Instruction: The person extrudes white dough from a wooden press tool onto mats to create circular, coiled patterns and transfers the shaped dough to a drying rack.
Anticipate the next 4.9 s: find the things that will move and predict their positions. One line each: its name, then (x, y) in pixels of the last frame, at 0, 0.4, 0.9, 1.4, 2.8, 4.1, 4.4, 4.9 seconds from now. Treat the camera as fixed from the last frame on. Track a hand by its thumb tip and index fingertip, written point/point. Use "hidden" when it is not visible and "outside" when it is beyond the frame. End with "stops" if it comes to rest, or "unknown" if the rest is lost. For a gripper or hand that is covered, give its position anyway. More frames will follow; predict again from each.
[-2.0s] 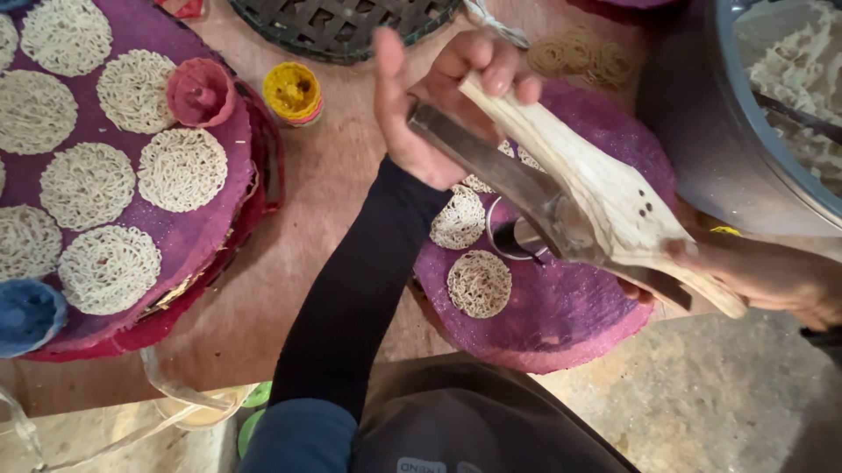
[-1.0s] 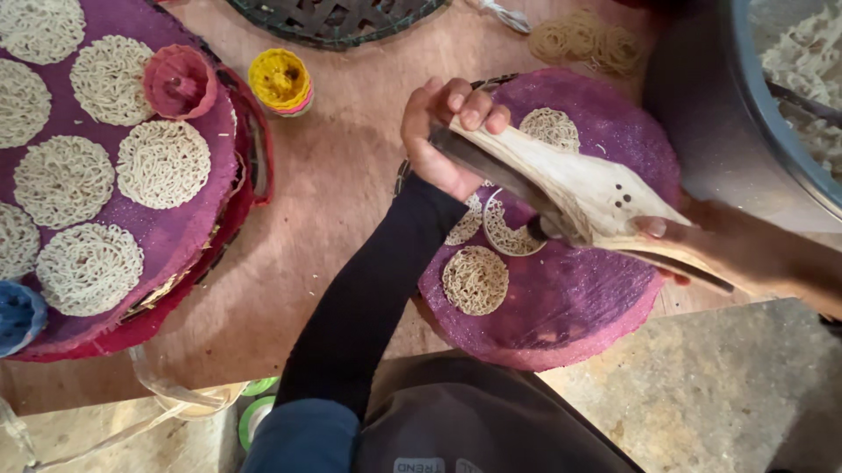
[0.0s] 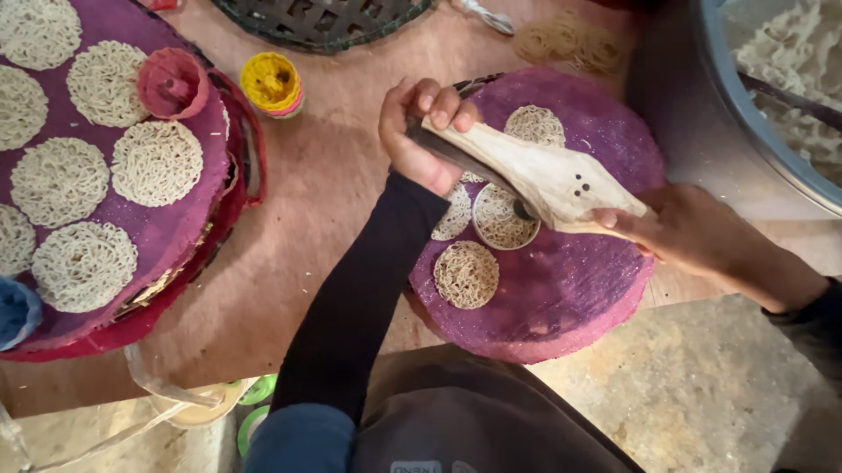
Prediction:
pale wooden press plunger with handles: (555, 181) (586, 176) (488, 161) (467, 152) (734, 328) (633, 230) (628, 221) (641, 154)
dark wooden press barrel with handles: (510, 194) (529, 179) (397, 165) (375, 155) (555, 260) (692, 388) (660, 382) (675, 315)
thin white ring mold: (505, 217) (505, 217) (506, 228) (549, 286) (531, 306) stops
long dark wooden dough spatula: (795, 102) (795, 102) (795, 102) (795, 102) (795, 102) outside outside outside
left hand: (402, 72)/(421, 105) (547, 237)/(565, 185) (505, 205)/(495, 150) (495, 201)/(481, 153) (544, 322)/(562, 271) (669, 313)/(651, 308) (673, 310)/(669, 299) (704, 244)/(682, 213)
right hand: (604, 223)/(641, 241) (643, 220)/(621, 228) (504, 258)/(503, 195) (534, 339)/(547, 223) outside/(826, 370) outside (798, 117)/(799, 120) outside

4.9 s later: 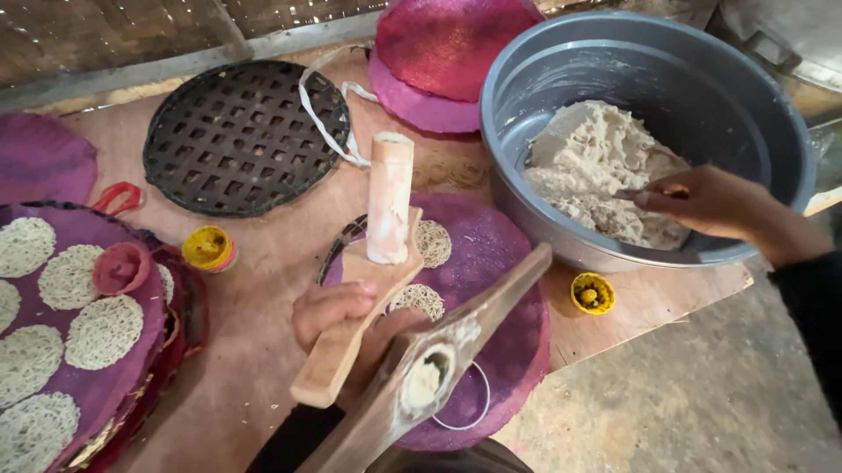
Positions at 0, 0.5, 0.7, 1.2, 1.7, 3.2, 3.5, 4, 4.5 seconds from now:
pale wooden press plunger with handles: (375, 273) (352, 205) (337, 232) (205, 240) (189, 244) (467, 349) (511, 328) (457, 373) (600, 327)
dark wooden press barrel with handles: (428, 374) (408, 271) (402, 307) (279, 306) (268, 310) (274, 275) (343, 365) (388, 418) (513, 329)
long dark wooden dough spatula: (684, 197) (652, 248) (533, 276) (504, 305) (447, 336) (598, 229) stops
round woven tray with purple mat: (437, 319) (437, 319) (437, 319) (437, 319) (437, 319) (437, 319) (437, 319) (437, 319) (423, 330)
scoop of white dough: hidden (538, 234) (452, 258) (324, 256) (309, 257) (252, 264) (358, 367) hidden hidden
left hand: (440, 319)/(410, 304) (420, 231)/(362, 219) (412, 267)/(387, 261) (296, 257)/(248, 249) (286, 273)/(276, 256) (319, 287)/(315, 258) (369, 382)/(351, 342) (405, 441)/(400, 410) (409, 460)/(403, 445)
right hand: (643, 201)/(649, 197) (679, 261)/(658, 234) (552, 302)/(548, 266) (575, 361)/(563, 298) (530, 357)/(512, 309) (475, 350)/(456, 320) (519, 391)/(502, 316) outside/(483, 355) (583, 442)/(536, 371)

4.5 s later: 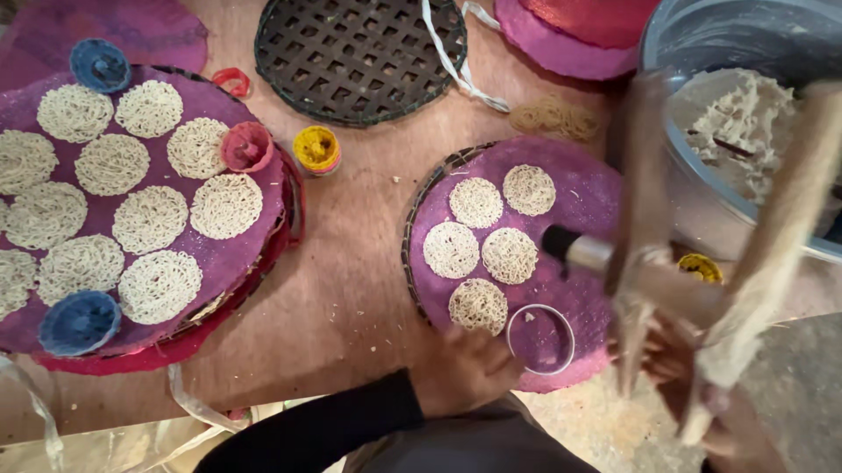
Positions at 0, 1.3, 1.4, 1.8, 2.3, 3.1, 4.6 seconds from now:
pale wooden press plunger with handles: (743, 289) (593, 225) (575, 221) (518, 211) (484, 224) (453, 220) (430, 191)
dark wooden press barrel with handles: (631, 276) (512, 243) (485, 240) (462, 243) (445, 247) (421, 241) (397, 236)
round woven tray with purple mat: (520, 263) (513, 233) stops
left hand: (509, 372)/(511, 356) (368, 131)/(372, 72) (287, 78)/(386, 35) (297, 115)/(359, 101) (300, 143)/(330, 157) (297, 148)/(320, 156) (441, 241)/(425, 196)
right hand: (699, 394)/(642, 323) (633, 322)/(597, 300) (626, 310)/(587, 279) (588, 222)/(562, 264) (551, 242)/(533, 257) (502, 239)/(522, 273) (443, 272)/(435, 255)

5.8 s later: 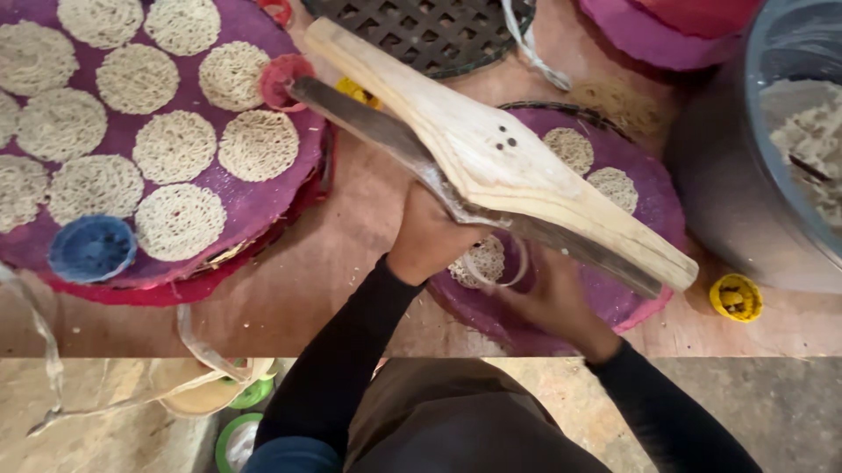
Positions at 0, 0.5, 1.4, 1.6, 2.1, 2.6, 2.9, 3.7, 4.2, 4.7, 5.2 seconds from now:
pale wooden press plunger with handles: (489, 151) (593, 187) (596, 240) (600, 242) (593, 228) (585, 229) (586, 227) (583, 205) (567, 207) (567, 205) (565, 195)
dark wooden press barrel with handles: (454, 201) (540, 222) (552, 249) (557, 252) (550, 233) (544, 236) (543, 231) (510, 195) (505, 208) (508, 207) (510, 201)
thin white ring mold: (497, 260) (546, 265) stops
left hand: (505, 215)/(501, 178) (596, 257)/(598, 204) (472, 114)/(488, 143) (472, 126)/(485, 151) (465, 118)/(472, 149) (456, 129)/(464, 156) (462, 123)/(471, 151) (586, 254)/(587, 200) (575, 257)/(576, 206) (579, 259)/(581, 205) (578, 251)/(584, 213)
right hand: (489, 292)/(509, 237) (688, 276)/(650, 244) (632, 258)/(606, 295) (639, 259)/(609, 291) (628, 246)/(664, 302) (618, 251)/(662, 310) (624, 253)/(659, 300) (556, 259)/(550, 227) (552, 253)/(541, 217) (566, 245)/(547, 211) (527, 300)/(567, 234)

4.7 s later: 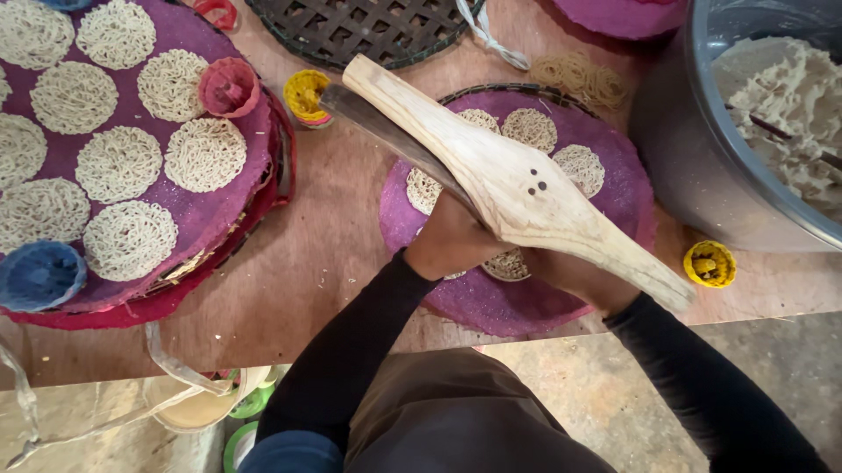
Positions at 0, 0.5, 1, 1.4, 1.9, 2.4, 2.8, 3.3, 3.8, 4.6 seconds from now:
pale wooden press plunger with handles: (516, 187) (514, 176) (505, 165) (548, 215) (735, 253) (810, 242) (561, 194) (598, 175) (616, 147) (634, 5)
dark wooden press barrel with handles: (458, 194) (460, 188) (447, 181) (587, 262) (581, 253) (588, 270) (482, 299) (605, 286) (642, 256) (666, 118)
thin white ring mold: (508, 252) (512, 254) (585, 240) (584, 235) stops
long dark wooden dough spatula: (796, 142) (796, 142) (796, 142) (796, 142) (796, 142) (796, 142) (796, 142) outside outside outside
left hand: (532, 240)/(530, 185) (533, 232)/(535, 193) (530, 221)/(526, 182) (575, 237)/(592, 190) (554, 297)/(560, 257) (580, 301)/(594, 259) (588, 286)/(619, 231) (617, 260)/(618, 227) (628, 219)/(587, 178) (729, 58)/(642, 32)
right hand: (524, 226)/(500, 194) (496, 285)/(528, 214) (564, 264)/(601, 204) (737, 196)/(709, 223) (695, 215)/(733, 195) outside (677, 207)/(650, 203) outside (816, 173)/(801, 159) (827, 149)/(834, 132)

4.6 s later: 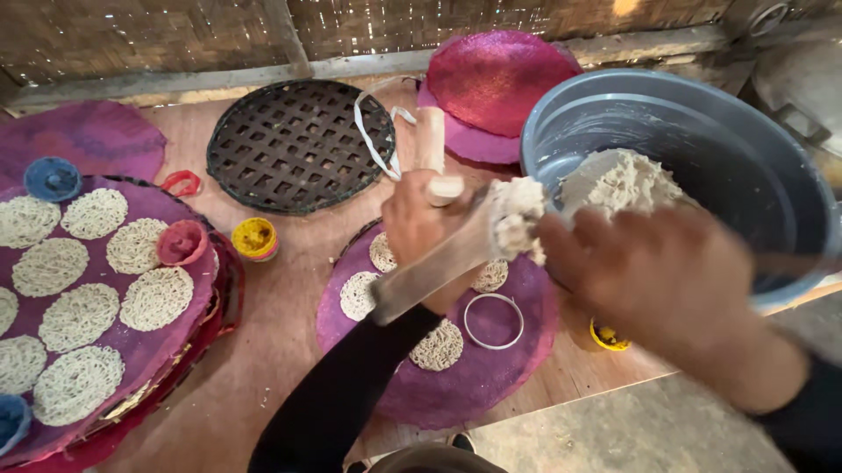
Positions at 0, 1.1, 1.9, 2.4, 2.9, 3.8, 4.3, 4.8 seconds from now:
pale wooden press plunger with handles: (437, 173) (436, 168) (415, 149) (406, 220) (391, 252) (402, 262) (420, 258) (509, 367)
dark wooden press barrel with handles: (480, 236) (495, 221) (465, 190) (382, 280) (362, 319) (373, 324) (391, 320) (399, 314)
long dark wooden dough spatula: (697, 256) (580, 235) (707, 248) (694, 251) stops
scoop of white dough: (521, 217) (527, 202) (475, 191) (381, 284) (362, 326) (372, 333) (388, 330) (387, 302)
left hand: (503, 197)/(449, 187) (504, 173)/(460, 172) (469, 177)/(448, 154) (413, 262)/(390, 229) (361, 281)/(346, 252) (369, 285)/(354, 261) (381, 277)/(367, 254) (457, 291)/(461, 265)
right hand: (571, 247)/(576, 236) (605, 274)/(615, 257) (699, 246)/(707, 245) (479, 299)/(490, 300) (489, 323)/(490, 314) (488, 314)/(487, 308) (570, 313)/(562, 299) (539, 341)/(469, 360)

